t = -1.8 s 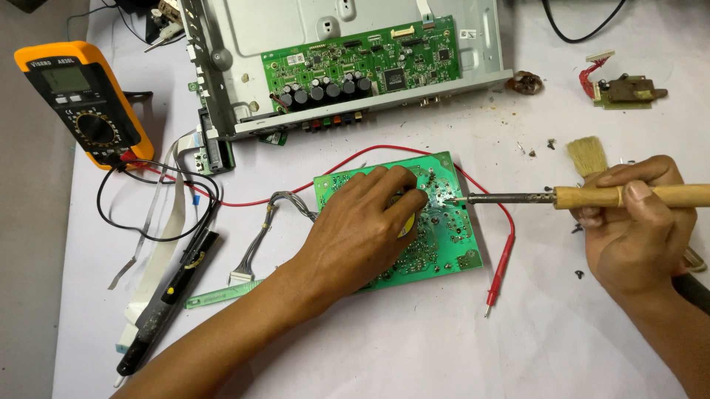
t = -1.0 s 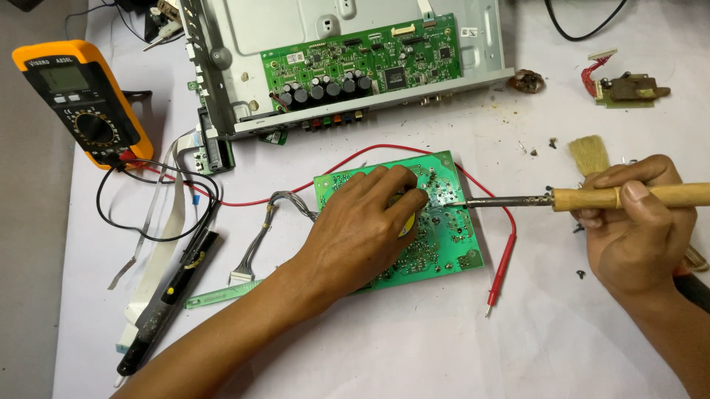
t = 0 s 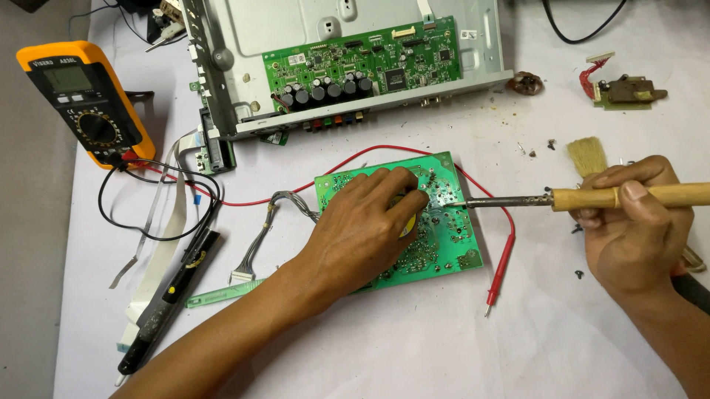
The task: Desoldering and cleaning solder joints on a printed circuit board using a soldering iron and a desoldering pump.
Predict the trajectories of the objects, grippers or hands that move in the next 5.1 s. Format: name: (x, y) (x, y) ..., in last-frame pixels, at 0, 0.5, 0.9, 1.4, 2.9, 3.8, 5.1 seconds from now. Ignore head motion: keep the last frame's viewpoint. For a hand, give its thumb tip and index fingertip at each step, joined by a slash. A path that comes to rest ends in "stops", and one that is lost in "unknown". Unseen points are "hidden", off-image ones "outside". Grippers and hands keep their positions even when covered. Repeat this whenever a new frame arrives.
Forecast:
left hand: (410, 218)/(413, 207) (409, 211)/(413, 203) (406, 207)/(412, 201) (408, 202)/(411, 197) (406, 203)/(411, 197) (407, 205)/(410, 199) (406, 196)/(411, 188)

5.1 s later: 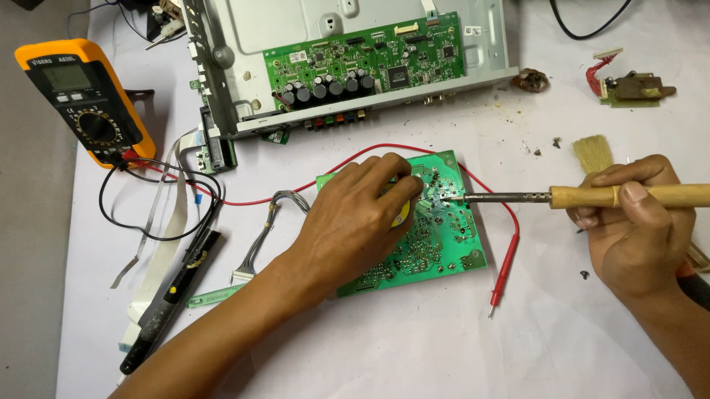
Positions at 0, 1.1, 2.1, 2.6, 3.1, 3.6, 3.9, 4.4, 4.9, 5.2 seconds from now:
soldering iron with wooden handle: (572, 197) (580, 191) (604, 168) (552, 221) (532, 215) (529, 213) (504, 224) (534, 230) (566, 214) (575, 222)
blue and yellow solder wire spool: (396, 211) (397, 210) (299, 152) (291, 282) (295, 280) (295, 282) (275, 268) (286, 275) (340, 277) (349, 270)
square green circuit board: (403, 222) (403, 222) (403, 222) (403, 222) (404, 224) (403, 224) (385, 223) (362, 229) (366, 224) (366, 224)
left hand: (409, 195)/(414, 188) (411, 198)/(414, 190) (335, 129)/(334, 129) (317, 253)/(314, 249) (323, 253)/(319, 247) (324, 254)/(319, 249) (298, 240)/(296, 237) (314, 248)/(305, 242) (364, 254)/(356, 240) (371, 245)/(365, 239)
right hand: (627, 188)/(609, 191) (636, 184)/(618, 185) (684, 174)/(649, 163) (561, 272)/(555, 245) (532, 254)/(529, 234) (524, 253)/(501, 243) (503, 264)/(483, 258) (543, 287)/(527, 256) (636, 223)/(588, 209) (652, 222)/(595, 212)

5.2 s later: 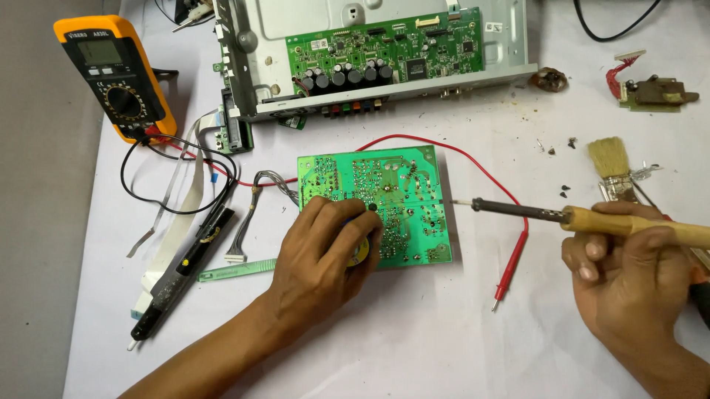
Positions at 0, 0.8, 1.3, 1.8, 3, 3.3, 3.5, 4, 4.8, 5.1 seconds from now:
soldering iron with wooden handle: (584, 221) (568, 231) (568, 227) (560, 220) (553, 223) stops
blue and yellow solder wire spool: (356, 250) hidden hidden (336, 237) (319, 228) (299, 221) (294, 222) (297, 221) (303, 224) (302, 224)
left hand: (379, 228)/(374, 221) (380, 247)/(394, 235) (377, 239)/(386, 226) (360, 218)/(358, 211) (345, 207)/(343, 207) (325, 197)/(324, 199) (322, 199)/(317, 196) (324, 200)/(321, 200) (330, 205)/(328, 201) (330, 205)/(327, 200)
right hand: (662, 222)/(605, 213) (619, 230)/(597, 227) (618, 230)/(596, 226) (608, 225)/(596, 217) (605, 225)/(587, 219) (611, 225)/(593, 221) (614, 223)/(593, 222) (613, 227)/(594, 224) stops

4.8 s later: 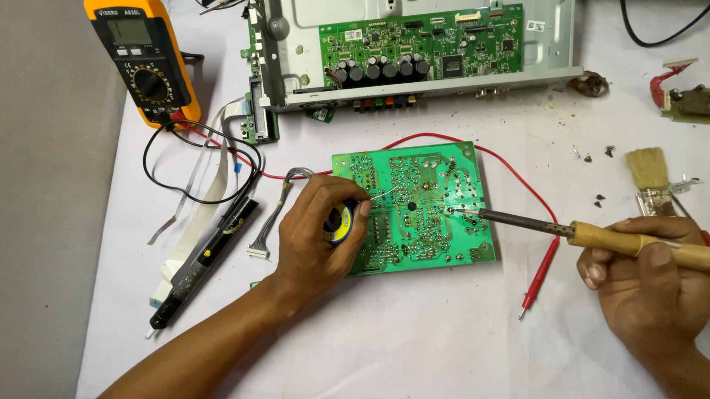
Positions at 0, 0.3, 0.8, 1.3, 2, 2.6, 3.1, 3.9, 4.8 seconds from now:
soldering iron with wooden handle: (590, 236) (593, 235) (604, 234) (616, 228) (596, 223) (563, 186) stops
blue and yellow solder wire spool: (336, 221) (335, 221) (315, 208) (285, 192) (343, 217) (371, 194) stops
square green circuit board: (414, 208) (414, 208) (412, 207) (410, 207) (451, 223) stops
left hand: (365, 203)/(362, 198) (365, 202)/(362, 198) (336, 186)/(339, 191) (307, 168)/(309, 171) (367, 197)/(364, 197) (397, 181)/(396, 176) stops
right hand: (651, 243)/(628, 234) (654, 242)/(629, 233) (666, 242)/(639, 229) (677, 239)/(651, 222) (656, 225)/(633, 216) (615, 180)/(598, 192) (608, 181)/(591, 187) stops

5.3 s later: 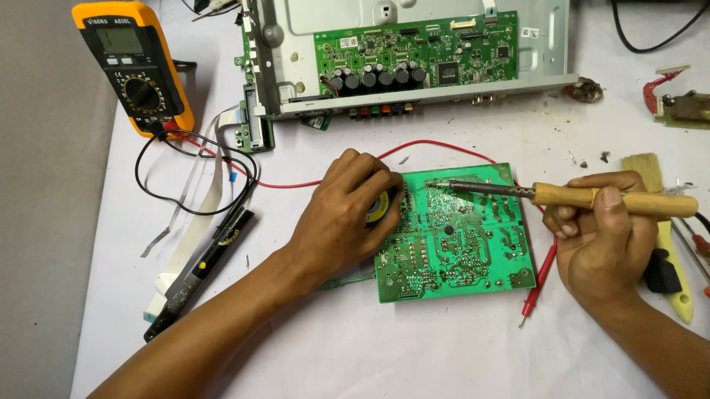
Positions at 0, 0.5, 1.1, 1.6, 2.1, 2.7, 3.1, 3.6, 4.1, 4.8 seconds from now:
left hand: (403, 191)/(399, 186) (403, 191)/(400, 188) (405, 191)/(399, 189) (405, 193)/(399, 192) (408, 194)/(402, 192) (407, 195)/(401, 195) (409, 197)/(403, 194) (411, 198)/(407, 195) stops

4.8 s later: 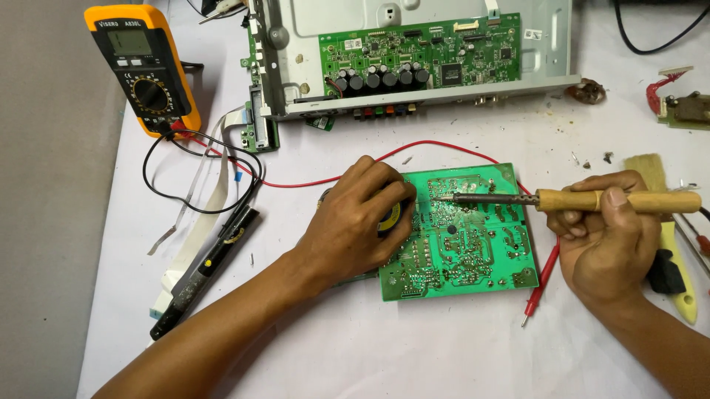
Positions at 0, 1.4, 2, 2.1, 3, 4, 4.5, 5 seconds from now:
soldering iron with wooden handle: (559, 201) (560, 202) (559, 202) (559, 201) (570, 195) (570, 192) (563, 206) (550, 221)
blue and yellow solder wire spool: (387, 216) (389, 218) (391, 218) (390, 218) (310, 197) (309, 199) (310, 204) (311, 206)
left hand: (414, 197)/(410, 198) (415, 202)/(412, 200) (417, 202)/(414, 199) (417, 201)/(414, 200) (341, 170)/(339, 165) (327, 183)/(328, 183) (332, 179)/(333, 177) (337, 182)/(335, 178)
right hand: (609, 194)/(589, 196) (612, 195)/(590, 194) (610, 195)/(587, 196) (610, 195)/(587, 196) (621, 186)/(595, 192) (623, 189)/(598, 187) (613, 212)/(603, 200) (592, 236)/(589, 214)

